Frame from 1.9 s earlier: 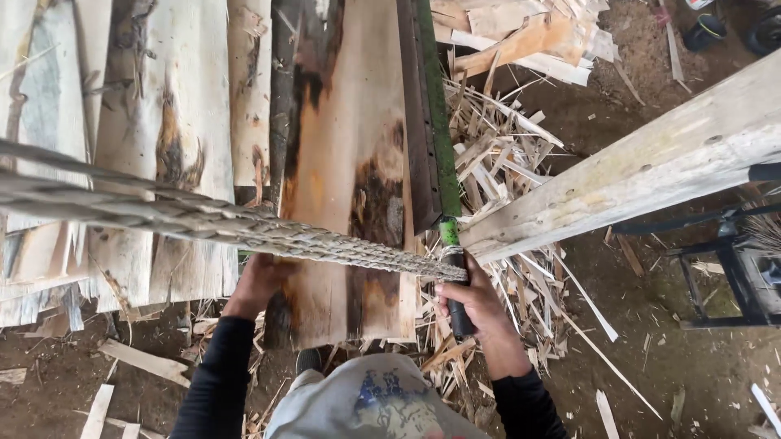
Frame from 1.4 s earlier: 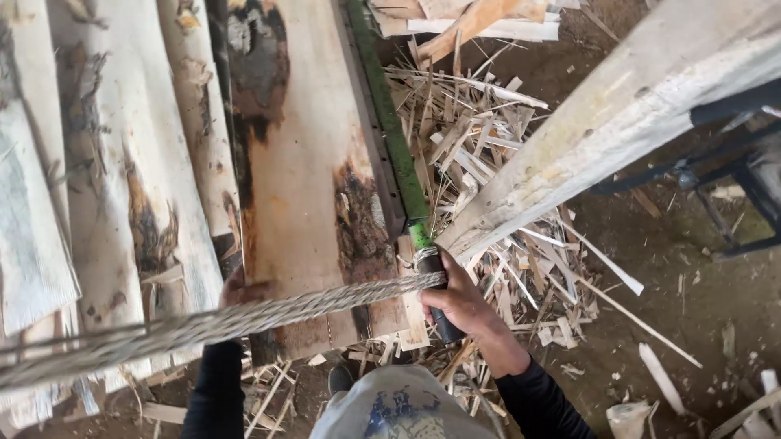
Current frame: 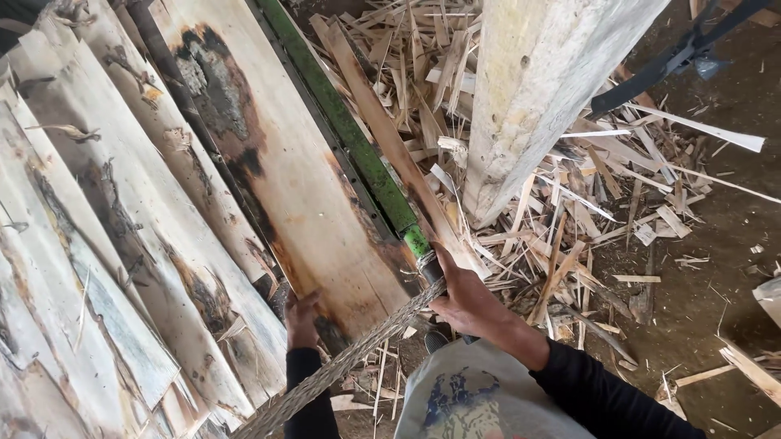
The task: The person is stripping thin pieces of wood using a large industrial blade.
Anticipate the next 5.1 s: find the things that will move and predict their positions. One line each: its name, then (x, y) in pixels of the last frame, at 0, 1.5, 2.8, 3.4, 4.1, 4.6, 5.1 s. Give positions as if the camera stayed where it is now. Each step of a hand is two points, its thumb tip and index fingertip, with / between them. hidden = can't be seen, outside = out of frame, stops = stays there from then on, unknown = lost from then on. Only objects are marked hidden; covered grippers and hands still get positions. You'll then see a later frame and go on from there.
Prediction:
green lever blade with black handle: (344, 144) (352, 142) (342, 133) (346, 145) (339, 155) (346, 163) (352, 157)
wood veneer sheet with dark bark patch: (287, 171) (305, 156) (341, 195) (319, 180) (293, 173) (298, 175) (311, 173)
left hand: (319, 289)/(309, 281) (317, 248)/(309, 235) (343, 327)/(352, 312) (333, 296)/(326, 276) (329, 272)/(318, 256) (331, 270)/(320, 254) (335, 263)/(327, 253)
right hand: (435, 304)/(440, 243) (443, 284)/(439, 223) (436, 282)/(429, 241) (429, 298)/(426, 242) (419, 314)/(426, 252) (421, 316)/(432, 253) (428, 302)/(432, 253)

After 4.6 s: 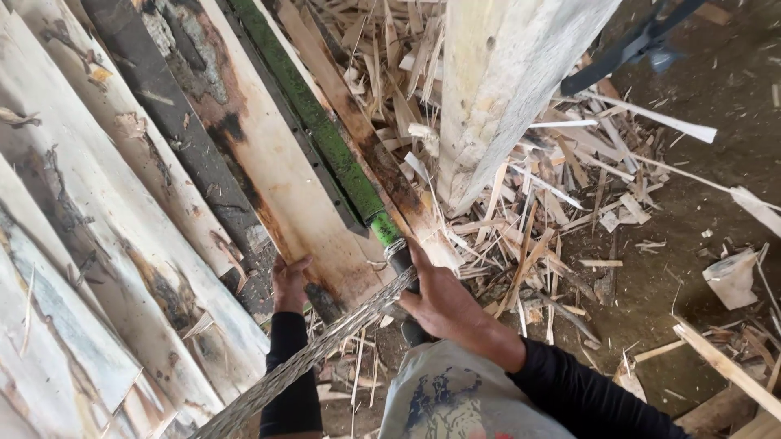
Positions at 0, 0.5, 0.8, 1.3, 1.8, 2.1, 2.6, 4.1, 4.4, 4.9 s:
green lever blade with black handle: (322, 141) (328, 137) (343, 145) (351, 144) (349, 144) (329, 131) (326, 116) (329, 119) (327, 125) (317, 122)
wood veneer sheet with dark bark patch: (271, 159) (285, 156) (304, 161) (313, 170) (300, 158) (300, 153) (344, 183) (325, 189) (332, 190) (326, 185)
left hand: (309, 256)/(296, 241) (312, 249)/(304, 239) (324, 243)/(313, 230) (328, 236)/(314, 222) (330, 233)/(315, 217) (338, 247)/(316, 233) (375, 312)/(372, 297) (372, 316)/(357, 302) (365, 318)/(361, 302) (349, 322)/(353, 302)
right hand: (402, 298)/(412, 235) (408, 284)/(411, 235) (421, 280)/(419, 229) (442, 274)/(436, 233) (436, 279)/(443, 252) (431, 277)/(432, 251) (432, 273)/(426, 260) (442, 275)/(431, 254) (430, 269)/(430, 244) (424, 276)/(418, 242)

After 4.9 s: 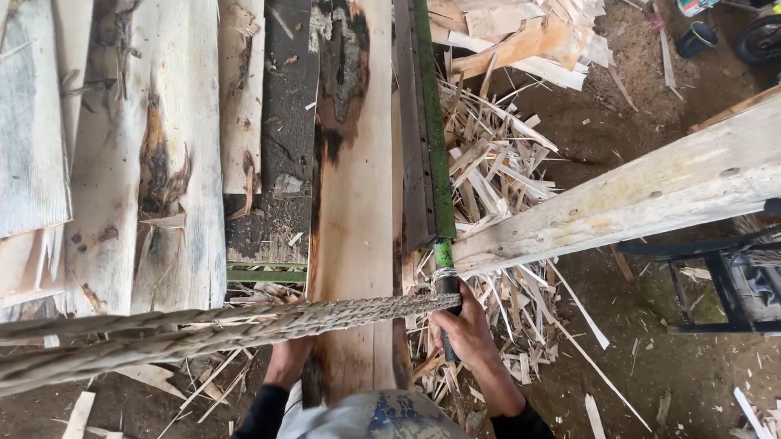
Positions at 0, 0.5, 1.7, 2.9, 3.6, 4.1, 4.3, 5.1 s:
green lever blade with black handle: (430, 146) (429, 152) (429, 158) (434, 162) (430, 162) (423, 163) (413, 178) (425, 161)
wood veneer sheet with dark bark patch: (355, 189) (363, 192) (343, 172) (329, 159) (348, 148) (364, 153) (363, 162) (330, 161)
left hand: (294, 320)/(305, 303) (313, 320)/(311, 302) (315, 303)/(314, 290) (330, 282)/(320, 277) (335, 246)/(333, 239) (348, 231)/(348, 217) (348, 235)/(351, 218) (307, 259)/(305, 245)
right hand: (433, 316)/(440, 285) (432, 318)/(432, 300) (417, 324)/(427, 285) (418, 327)/(433, 288) (409, 319)/(428, 304) (422, 319)/(439, 280) (418, 322)/(432, 291) (419, 311)/(428, 285)

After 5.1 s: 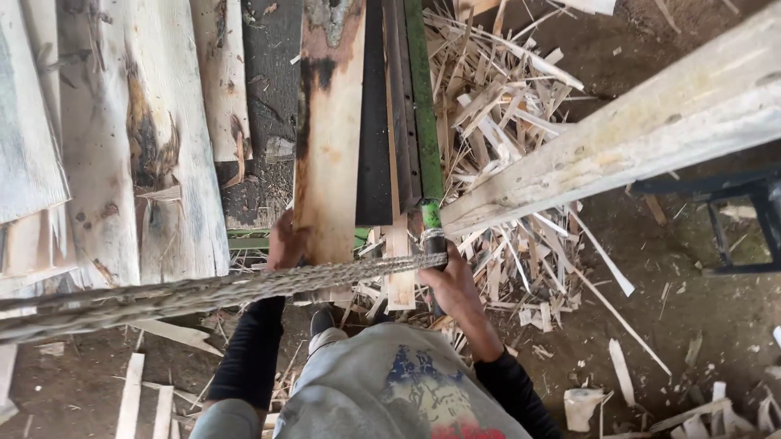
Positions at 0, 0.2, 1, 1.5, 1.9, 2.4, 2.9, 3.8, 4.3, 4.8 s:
wood veneer sheet with dark bark patch: (330, 128) (322, 129) (250, 156) (248, 166) (255, 170) stops
bunch of cut veneer strips: (418, 129) (418, 129) (418, 129) (418, 129) (403, 115) (415, 115) (397, 128) (438, 127) (484, 134) (380, 102)
left hand: (311, 228)/(308, 214) (298, 237)/(284, 220) (239, 318)/(205, 294) (256, 332)/(210, 317) (258, 327)/(214, 314) (256, 335)/(213, 329) (257, 333)/(215, 325) (287, 284)/(249, 265) (364, 250)/(355, 218) (324, 290)/(317, 268)
right hand: (422, 272)/(431, 247) (422, 270)/(428, 246) (398, 253)/(427, 236) (402, 234)/(410, 217) (410, 218)/(413, 207) (391, 208)/(389, 205) (393, 214)/(394, 221) (444, 190)/(451, 162) (497, 201)/(506, 176) (392, 65)/(397, 4)

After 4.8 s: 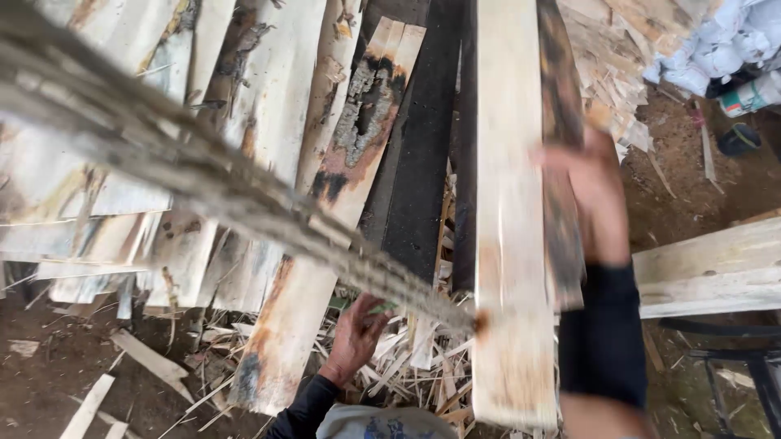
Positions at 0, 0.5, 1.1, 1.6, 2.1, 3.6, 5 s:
green lever blade with black handle: (465, 201) (465, 201) (465, 201) (486, 187) (482, 192) (487, 197) (480, 207)
wood veneer sheet with dark bark patch: (330, 213) (331, 213) (344, 203) (345, 226) (316, 255) (344, 295) (307, 219)
bunch of cut veneer strips: (522, 171) (236, 144) stops
left hand: (391, 313)/(384, 292) (322, 315)/(295, 286) (314, 292)/(302, 287) (267, 351)/(254, 349) (266, 365)/(272, 340) (277, 351)/(286, 320) (298, 207)/(294, 177)
right hand: (532, 148)/(542, 110) (338, 155)/(325, 129) (503, 292)/(500, 282) (480, 337)/(478, 306) (478, 339)/(478, 307) (484, 351)/(484, 313) (467, 340)/(485, 294)

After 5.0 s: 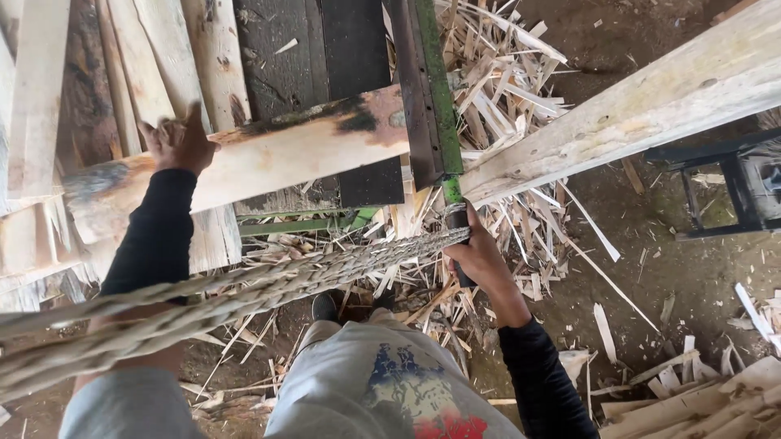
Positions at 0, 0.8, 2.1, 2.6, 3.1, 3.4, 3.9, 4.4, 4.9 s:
green lever blade with black handle: (433, 98) (448, 86) (443, 83) (452, 83) (439, 79) (423, 84) (415, 100) (414, 102) (414, 115)
wood veneer sheet with dark bark patch: (250, 161) (295, 116) (302, 113) (347, 105) (369, 82) (370, 82) (373, 91) (369, 95) (381, 93)
left hand: (226, 152)/(207, 117) (266, 128)/(267, 121) (298, 205)/(284, 196) (342, 196)/(333, 179) (364, 159)/(341, 120) (370, 151)/(349, 117) (371, 141)/(351, 107) (364, 141)/(350, 108) (371, 144)/(360, 111)
right hand: (445, 249)/(456, 196) (468, 237)/(476, 177) (446, 233)/(452, 209) (446, 243)/(452, 216) (446, 241)/(461, 200) (436, 245)/(453, 204) (429, 251)/(445, 204) (426, 243)/(443, 201) (416, 263)/(428, 230)

